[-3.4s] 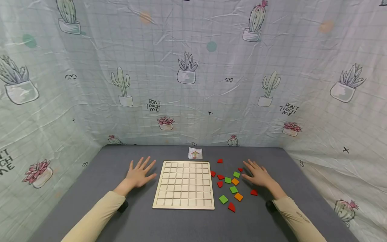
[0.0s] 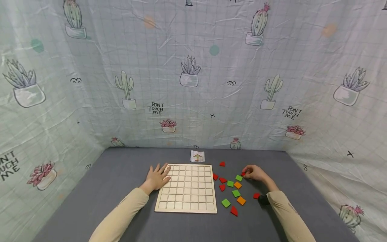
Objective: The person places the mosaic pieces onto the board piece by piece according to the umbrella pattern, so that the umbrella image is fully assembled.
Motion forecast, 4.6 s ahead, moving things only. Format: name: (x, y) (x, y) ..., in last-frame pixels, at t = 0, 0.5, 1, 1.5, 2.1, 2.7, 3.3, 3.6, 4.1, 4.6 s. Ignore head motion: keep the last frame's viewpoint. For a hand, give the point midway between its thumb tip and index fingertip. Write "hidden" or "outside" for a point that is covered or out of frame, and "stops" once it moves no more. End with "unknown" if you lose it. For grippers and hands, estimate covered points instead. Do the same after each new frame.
red triangle mosaic piece: (244, 174) (243, 175) (242, 172) (226, 172) (206, 173) (192, 173) (189, 173) stops
right hand: (243, 176) (243, 176) (241, 174) (226, 173) (204, 175) (191, 175) (188, 174) (187, 173) (187, 172) (191, 168)

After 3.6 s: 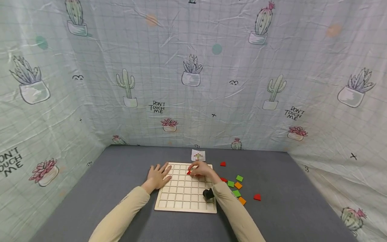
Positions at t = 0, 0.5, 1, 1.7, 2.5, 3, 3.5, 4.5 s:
right hand: (188, 173) (188, 171) (192, 168) (209, 167) (220, 174) (217, 175) (214, 175) (220, 175)

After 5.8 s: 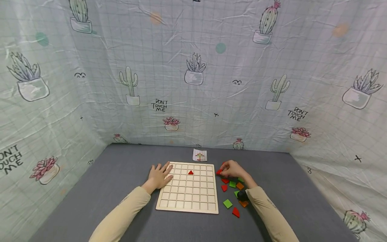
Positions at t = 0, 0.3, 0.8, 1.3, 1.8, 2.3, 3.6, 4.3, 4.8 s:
red trapezoid mosaic piece: (219, 172) (215, 171) (203, 174) (191, 180) (189, 181) (189, 181) (184, 177) stops
right hand: (219, 173) (214, 172) (203, 173) (193, 177) (186, 180) (187, 180) (183, 175) stops

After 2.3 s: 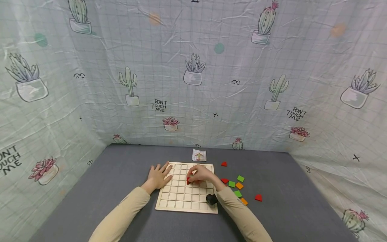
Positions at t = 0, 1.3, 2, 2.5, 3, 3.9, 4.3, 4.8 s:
right hand: (186, 180) (182, 175) (182, 177) (182, 177) (188, 174) (229, 178) (235, 180) (240, 180)

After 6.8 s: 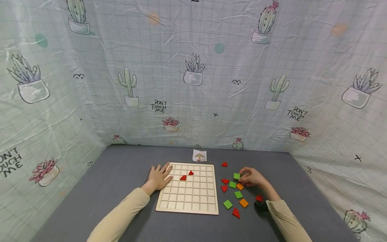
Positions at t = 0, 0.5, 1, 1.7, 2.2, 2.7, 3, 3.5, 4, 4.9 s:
green square mosaic piece: (236, 176) (226, 177) (216, 179) (198, 179) (193, 178) stops
right hand: (238, 178) (229, 180) (218, 180) (199, 180) (194, 179) (192, 180) (192, 179) (192, 176) (191, 177) (199, 174)

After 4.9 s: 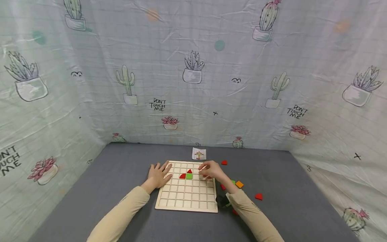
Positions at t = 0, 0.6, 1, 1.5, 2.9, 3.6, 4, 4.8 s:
right hand: (198, 172) (225, 178) (235, 181) (244, 188) (258, 198) (258, 198) (259, 199) (261, 201)

